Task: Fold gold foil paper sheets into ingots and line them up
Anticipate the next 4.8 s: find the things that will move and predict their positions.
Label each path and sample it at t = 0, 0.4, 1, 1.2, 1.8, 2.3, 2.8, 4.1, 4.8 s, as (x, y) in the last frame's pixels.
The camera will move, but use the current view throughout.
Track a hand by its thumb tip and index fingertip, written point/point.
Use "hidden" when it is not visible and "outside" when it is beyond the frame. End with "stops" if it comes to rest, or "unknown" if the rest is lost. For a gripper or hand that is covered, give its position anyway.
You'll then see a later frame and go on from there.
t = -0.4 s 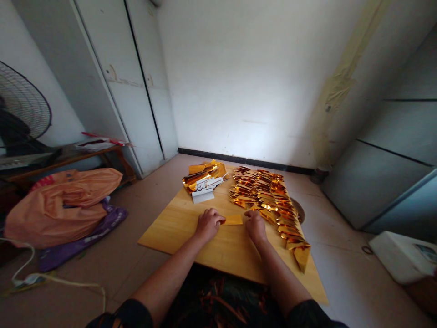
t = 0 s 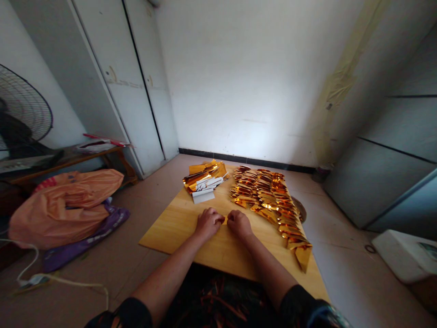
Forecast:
right hand: (230, 221)/(227, 220) (234, 221)/(230, 219) (235, 222)/(231, 220) (234, 221)/(230, 220) (234, 222)/(230, 219) (234, 222)/(229, 220) (237, 219)/(231, 211) (244, 225)/(245, 229) (245, 225)/(247, 226)

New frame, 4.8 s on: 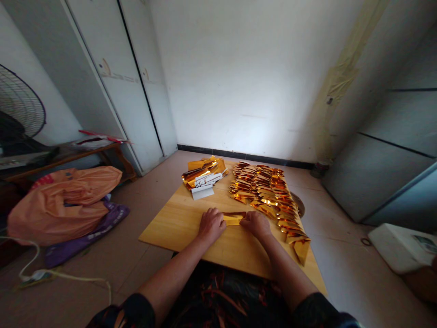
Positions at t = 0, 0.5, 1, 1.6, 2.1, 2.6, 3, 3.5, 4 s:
left hand: (222, 221)/(221, 224) (223, 221)/(221, 225) (228, 222)/(229, 225) (229, 228)/(229, 230) (226, 228)/(229, 229) (226, 230)/(228, 231) (226, 229)/(229, 231) (218, 230)/(226, 230) (217, 230)/(223, 231)
right hand: (245, 221)/(246, 222) (246, 220)/(246, 221) (248, 222)/(244, 223) (244, 220)/(240, 224) (240, 224)/(240, 223) (256, 223)/(251, 225) (236, 222)/(232, 221) (229, 223)/(232, 221) (236, 224)/(235, 221)

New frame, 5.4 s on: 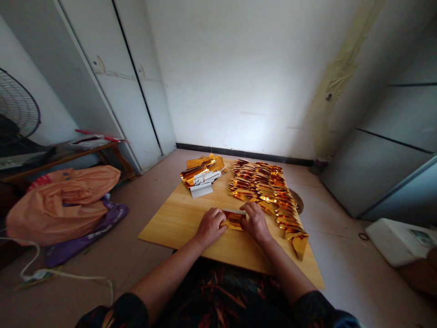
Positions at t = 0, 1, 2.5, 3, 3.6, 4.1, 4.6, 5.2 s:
left hand: (223, 223)/(224, 223) (223, 225)/(228, 222) (226, 225)/(225, 229) (227, 226)/(228, 227) (224, 225)/(224, 225) (227, 226)/(228, 227) (227, 229)/(229, 228) (230, 231)/(231, 224)
right hand: (245, 216)/(239, 209) (246, 226)/(241, 226) (247, 220)/(242, 210) (240, 217)/(237, 213) (235, 226)/(233, 225) (234, 226)/(234, 227) (246, 233)/(242, 231) (240, 232)/(240, 229)

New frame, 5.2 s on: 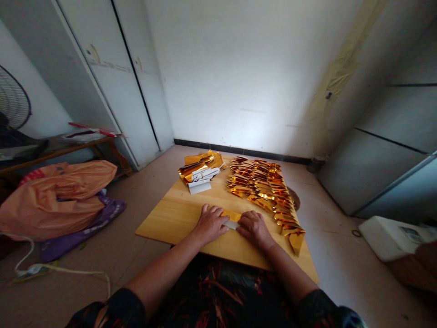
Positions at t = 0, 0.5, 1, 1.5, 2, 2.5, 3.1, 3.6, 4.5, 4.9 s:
left hand: (227, 227)/(229, 220) (227, 225)/(230, 219) (229, 221)/(226, 225) (228, 224)/(228, 225) (227, 225)/(229, 227) (228, 226)/(233, 226) (231, 226)/(231, 226) (229, 227)/(231, 224) (224, 220)/(228, 220) (221, 221)/(228, 219)
right hand: (238, 228)/(238, 225) (240, 228)/(237, 226) (237, 222)/(235, 224) (238, 220)/(235, 222) (237, 220)/(236, 223) (240, 221)/(236, 221) (239, 222)/(235, 220) (237, 223)/(235, 220) (232, 227)/(228, 229) (230, 229)/(227, 227)

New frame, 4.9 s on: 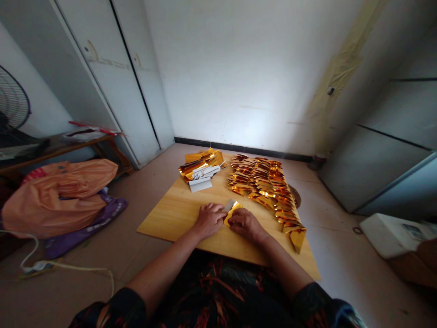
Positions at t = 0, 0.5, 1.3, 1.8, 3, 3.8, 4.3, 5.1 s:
left hand: (222, 219)/(229, 216) (222, 220)/(227, 223) stops
right hand: (231, 226)/(228, 224) (229, 223)/(227, 224) (229, 225)/(228, 225) (229, 220)/(229, 225) (229, 218)/(229, 221) (231, 213)/(231, 217) stops

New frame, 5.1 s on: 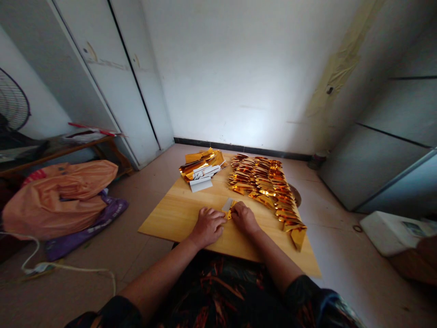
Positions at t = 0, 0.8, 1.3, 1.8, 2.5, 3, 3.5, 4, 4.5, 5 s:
left hand: (222, 226)/(228, 223) (227, 216)/(227, 219) (220, 213)/(221, 216) (221, 214)/(219, 218) (222, 215)/(221, 217) (221, 215)/(221, 216) (220, 222)/(224, 220) (223, 222)/(224, 221) (222, 222)/(224, 219) (223, 222)/(228, 219)
right hand: (234, 213)/(232, 214) (233, 214)/(232, 216) (229, 223)/(228, 225) (228, 220)/(230, 224) (229, 215)/(228, 217) (233, 218)/(233, 220) (234, 217)/(233, 218) (234, 212)/(236, 214) stops

